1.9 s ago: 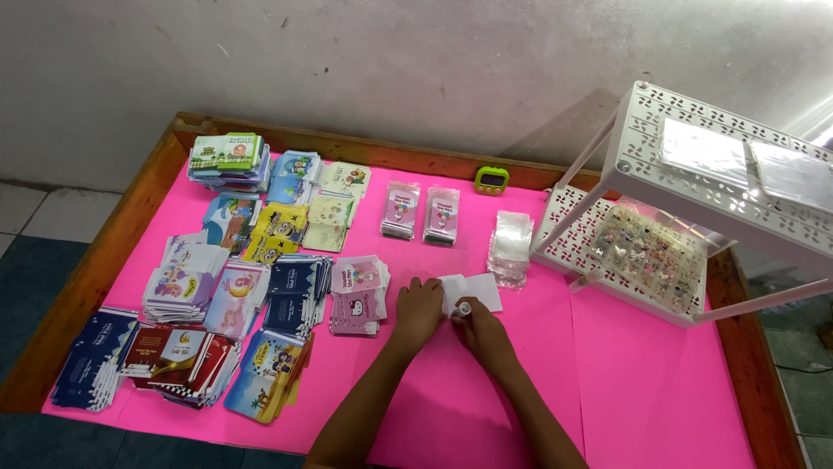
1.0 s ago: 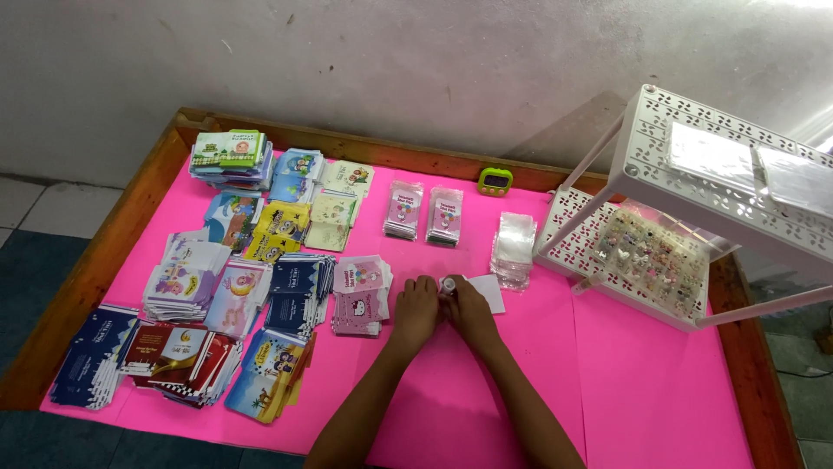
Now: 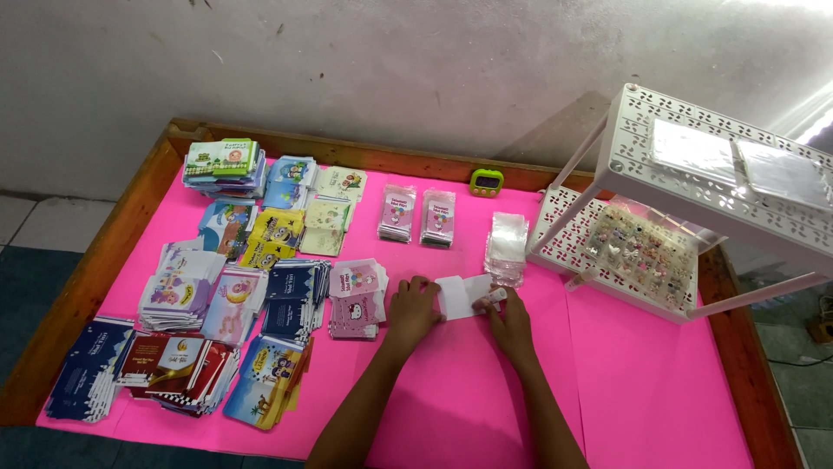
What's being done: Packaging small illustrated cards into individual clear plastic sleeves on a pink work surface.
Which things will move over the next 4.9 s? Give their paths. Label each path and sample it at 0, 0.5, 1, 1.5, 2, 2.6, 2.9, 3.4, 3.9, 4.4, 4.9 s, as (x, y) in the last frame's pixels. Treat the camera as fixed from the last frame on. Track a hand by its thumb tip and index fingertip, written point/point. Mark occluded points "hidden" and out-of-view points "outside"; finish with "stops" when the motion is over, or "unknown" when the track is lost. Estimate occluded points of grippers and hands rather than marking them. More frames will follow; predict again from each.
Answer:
glue stick: (492, 298) (493, 300) (471, 308) (484, 306) (467, 276) (471, 290) (475, 302) (464, 272) (474, 298) (451, 302) (459, 303)
right hand: (482, 301)/(489, 290) (491, 300)/(490, 293) (459, 315)/(460, 309) (473, 308)/(479, 302) (458, 283)/(464, 273) (461, 298)/(468, 289) (465, 310)/(471, 299) (454, 282)/(460, 271) (464, 307)/(471, 298) (442, 311)/(446, 300) (451, 315)/(454, 301)

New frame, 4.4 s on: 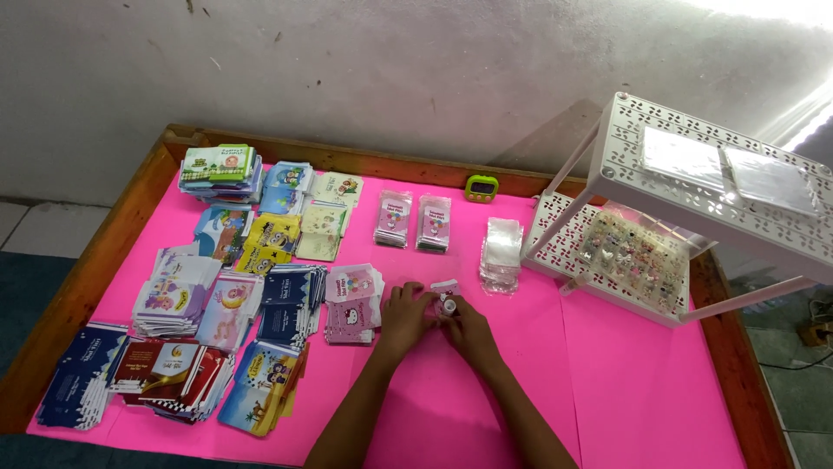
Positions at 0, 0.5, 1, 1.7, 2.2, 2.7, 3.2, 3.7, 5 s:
glue stick: (448, 307) (455, 309) (439, 316) (465, 305) (471, 306) (476, 307) (467, 289) (463, 282) (515, 292)
right hand: (439, 317)/(442, 306) (448, 321)/(450, 307) (430, 324)/(433, 317) (454, 314)/(462, 305) (460, 314)/(468, 304) (466, 314)/(473, 304) (460, 298)/(464, 287) (454, 289)/(460, 280) (510, 296)/(521, 280)

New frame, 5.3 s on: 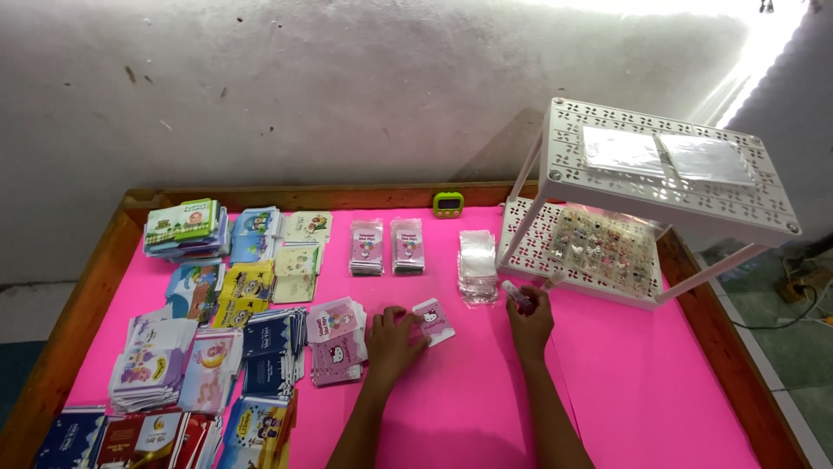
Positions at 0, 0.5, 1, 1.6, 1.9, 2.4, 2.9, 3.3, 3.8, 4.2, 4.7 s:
clear plastic sleeve: hidden hidden hidden hidden hidden (479, 260) (479, 260) (477, 269) (462, 287) (431, 311) (415, 326)
left hand: (423, 339)/(420, 322) (425, 339)/(420, 321) (427, 340)/(419, 322) (428, 338)/(422, 321) (426, 339)/(420, 322) (426, 340)/(422, 324) (424, 340)/(420, 323) (423, 340)/(420, 324) (425, 338)/(412, 305) (430, 327)/(429, 320) (417, 325)/(418, 323)
right hand: (509, 298)/(523, 287) (520, 298)/(530, 291) (509, 299)/(526, 277) (509, 294)/(537, 275) (508, 288)/(530, 283) (480, 287)/(481, 280) (479, 286)/(485, 285) (476, 285)/(490, 286) (464, 291)/(476, 277) (439, 304)/(445, 287) (443, 312)/(439, 298)

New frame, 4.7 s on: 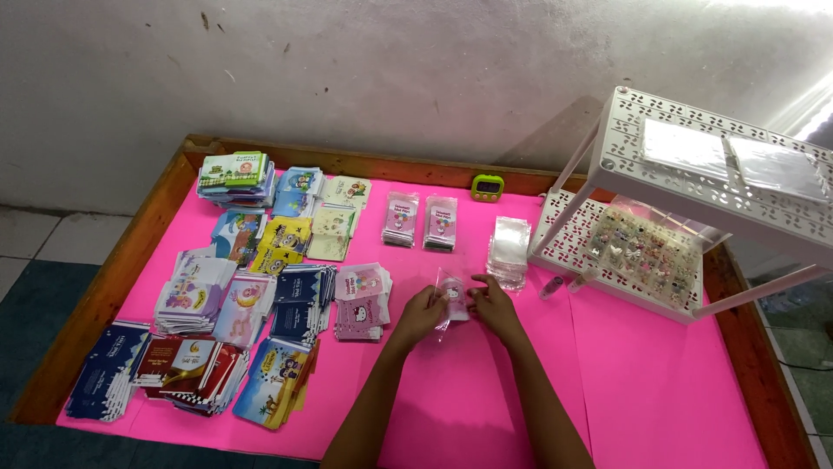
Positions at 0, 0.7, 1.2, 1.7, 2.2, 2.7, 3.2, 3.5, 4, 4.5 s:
pink Hello Kitty card: (454, 298) (459, 294) (500, 276) (482, 287) (473, 299) (473, 297) (467, 291) (464, 299) (455, 316) (446, 327)
clear plastic sleeve: (444, 302) (442, 295) (447, 291) (461, 305) (463, 309) (464, 311) (458, 312) (457, 312) (455, 316) (447, 323)
left hand: (446, 302)/(447, 300) (449, 292)/(455, 297) (450, 297)/(447, 297) (467, 315)/(461, 313) (468, 319)/(468, 316) (471, 320)/(471, 317) (465, 314)/(461, 315) (463, 316)/(459, 318) (464, 313)/(460, 317) (453, 284)/(462, 285)
right hand: (474, 293)/(470, 280) (453, 305)/(458, 291) (500, 279)/(503, 275) (485, 290)/(491, 289) (478, 293)/(483, 291) (478, 298)/(491, 277) (477, 296)/(482, 274) (481, 296)/(479, 278) (466, 303)/(466, 293) (453, 315)/(455, 302)

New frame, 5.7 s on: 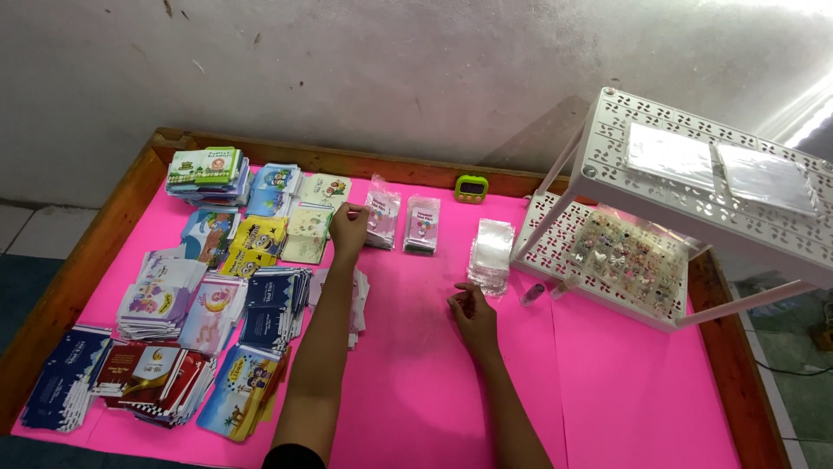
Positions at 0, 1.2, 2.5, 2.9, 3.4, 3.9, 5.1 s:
glue stick: (534, 293) (534, 293) (534, 293) (534, 293) (531, 295) (463, 292) (459, 291)
pink Hello Kitty card: (355, 302) (332, 310) (440, 315) (442, 317) (441, 325) (430, 320) (430, 319)
left hand: (368, 210)/(365, 211) (341, 297)/(340, 267) (422, 320)/(422, 324) (417, 311)/(421, 315) (416, 319)/(417, 324) (420, 315)/(420, 302) (428, 322)/(429, 302)
right hand: (448, 300)/(454, 288) (450, 303)/(454, 292) (490, 288)/(468, 281) (500, 296)/(500, 289) (510, 295)/(534, 287) (459, 302)/(466, 288) (458, 302)/(463, 287)

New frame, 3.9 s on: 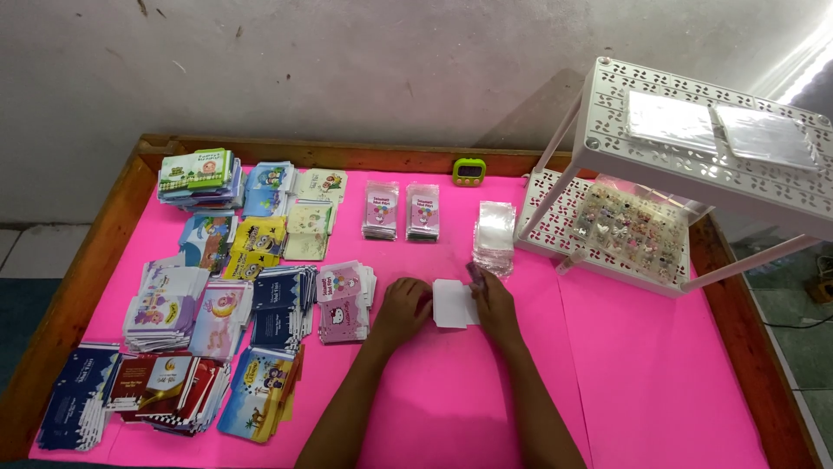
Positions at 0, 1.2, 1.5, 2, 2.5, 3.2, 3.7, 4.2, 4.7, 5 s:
glue stick: (475, 275) (471, 275) (464, 282) (450, 297) (435, 280) stops
left hand: (433, 302)/(431, 289) (441, 308)/(440, 289) (438, 309)/(439, 293) (436, 313)/(436, 293) (435, 313)/(429, 285) (433, 311)/(427, 293) (435, 320)/(436, 312) (436, 320)/(432, 306) (437, 332)/(430, 316) (437, 338)/(432, 320)
right hand: (471, 286)/(475, 272) (469, 286)/(473, 271) (469, 286)/(468, 268) (440, 304)/(440, 291) (428, 296)/(433, 281) (431, 290)/(435, 277) stops

